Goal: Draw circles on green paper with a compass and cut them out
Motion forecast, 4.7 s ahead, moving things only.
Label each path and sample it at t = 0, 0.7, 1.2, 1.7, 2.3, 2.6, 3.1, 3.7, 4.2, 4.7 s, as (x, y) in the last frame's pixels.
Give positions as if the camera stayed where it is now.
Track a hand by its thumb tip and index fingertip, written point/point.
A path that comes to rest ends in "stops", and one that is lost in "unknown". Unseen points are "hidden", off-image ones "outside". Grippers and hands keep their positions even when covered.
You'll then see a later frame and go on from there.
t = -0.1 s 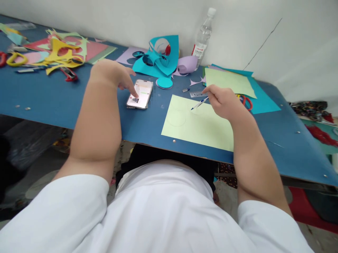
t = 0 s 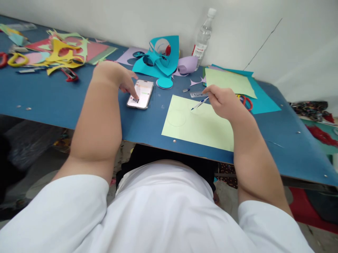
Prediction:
left hand: (139, 97)/(134, 78) (163, 88)/(160, 78) (171, 94)/(166, 83) (168, 92)/(168, 81) (167, 89)/(166, 78) (164, 88)/(161, 80) (165, 82)/(163, 79) (134, 107)/(134, 88) (144, 104)/(137, 85) (144, 90)/(137, 81)
right hand: (206, 93)/(201, 96) (207, 95)/(200, 96) (205, 95)/(199, 95) (208, 97)/(206, 97) (208, 97)/(209, 101) (209, 99)/(208, 103) (208, 100)/(204, 105) (209, 100)/(204, 105) (207, 99)/(204, 104) (205, 97)/(204, 101)

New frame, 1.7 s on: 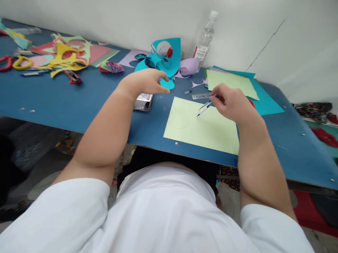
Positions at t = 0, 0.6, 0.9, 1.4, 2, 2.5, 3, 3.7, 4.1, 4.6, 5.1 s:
blue and silver drawing compass: (206, 106) (208, 107) (207, 108) (205, 108) (206, 109) (205, 108) (205, 108) (200, 106) (196, 100) (204, 100) (206, 101)
left hand: (170, 93)/(170, 83) (169, 91)/(167, 80) (166, 90)/(163, 82) (168, 84)/(165, 80) (136, 108)/(135, 90) (146, 106)/(138, 87) (146, 92)/(138, 83) (177, 104)/(179, 101) (177, 121)/(175, 122) (179, 124)/(177, 124) (177, 122)/(177, 122)
right hand: (210, 99)/(208, 99) (210, 98)/(211, 103) (212, 101)/(210, 105) (211, 102)/(206, 107) (212, 102)/(206, 107) (210, 101)/(206, 106) (207, 99)/(206, 102) (201, 96)/(199, 101) (194, 93)/(198, 95) (203, 89)/(212, 94) (203, 90)/(213, 100)

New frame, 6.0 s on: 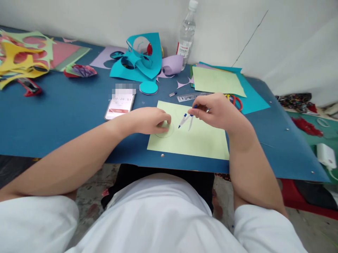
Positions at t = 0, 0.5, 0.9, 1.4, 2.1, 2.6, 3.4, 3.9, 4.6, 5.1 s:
blue and silver drawing compass: (187, 118) (184, 119) (184, 119) (184, 118) (182, 124) (182, 119) (192, 126) (187, 136) (180, 121) (182, 131)
left hand: (163, 129)/(166, 127) (171, 131)/(170, 131) (171, 130)/(169, 132) (171, 131)/(170, 133) (168, 131)/(171, 127) (166, 128)/(169, 125) (166, 128)/(168, 125) (166, 129)/(165, 127) (166, 129)/(168, 125) (166, 130)/(168, 126)
right hand: (185, 111)/(198, 114) (183, 111)/(191, 115) (181, 110)/(191, 114) (179, 114)/(185, 113) (179, 117)/(184, 119) (179, 110)/(186, 113) (188, 120)/(206, 122) (174, 119)/(186, 127) (177, 107)/(185, 117) (183, 123)/(193, 131)

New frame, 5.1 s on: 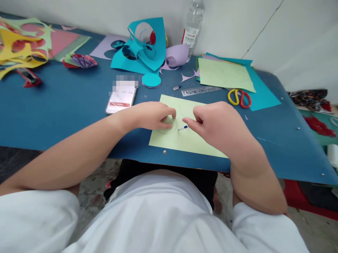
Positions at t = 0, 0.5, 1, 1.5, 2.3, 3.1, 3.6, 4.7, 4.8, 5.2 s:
blue and silver drawing compass: (185, 127) (200, 129) (199, 117) (191, 115) (186, 122) (185, 123) (184, 117) (187, 127) (185, 119) (187, 113)
left hand: (169, 125)/(171, 121) (169, 125)/(171, 120) (168, 125)/(171, 120) (168, 126)/(172, 120) (162, 97)/(159, 93) (146, 91)/(128, 72) unknown
right hand: (187, 119)/(197, 127) (195, 118)/(211, 124) (191, 108)/(201, 111) (188, 108)/(188, 113) (195, 118)/(186, 126) (190, 114)/(182, 120) (185, 108)/(183, 110) (183, 111)/(196, 124) (183, 107)/(195, 120) (183, 100)/(192, 111)

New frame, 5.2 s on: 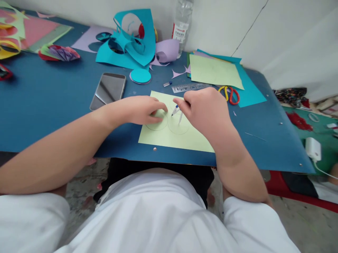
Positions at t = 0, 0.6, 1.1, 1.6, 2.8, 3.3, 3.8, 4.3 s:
blue and silver drawing compass: (177, 110) (177, 126) (193, 119) (180, 111) (204, 96) (203, 97) stops
right hand: (173, 97)/(182, 108) (180, 119)/(191, 127) (196, 110)/(202, 119) (185, 108)/(178, 115) (209, 84)/(205, 88) (206, 85)/(205, 88) (205, 85)/(207, 87) (207, 86)/(204, 92)

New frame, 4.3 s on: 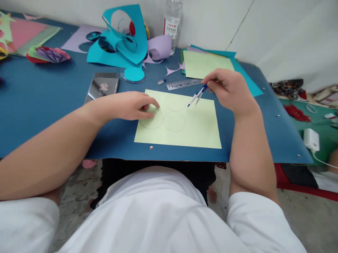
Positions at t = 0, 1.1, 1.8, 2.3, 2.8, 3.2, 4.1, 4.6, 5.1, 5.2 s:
blue and silver drawing compass: (198, 95) (193, 94) (196, 93) (199, 102) (192, 99) (203, 103) (193, 95) stops
left hand: (152, 115)/(157, 110) (150, 114)/(155, 110) (147, 112)/(152, 108) stops
right hand: (201, 81)/(198, 88) (196, 82)/(194, 87) (203, 81)/(200, 87) (203, 89)/(214, 94) (194, 90)/(205, 94) (206, 91)/(215, 98) (195, 85)/(190, 89) (194, 88)/(191, 90) (197, 85)/(192, 89) (196, 84)/(192, 88)

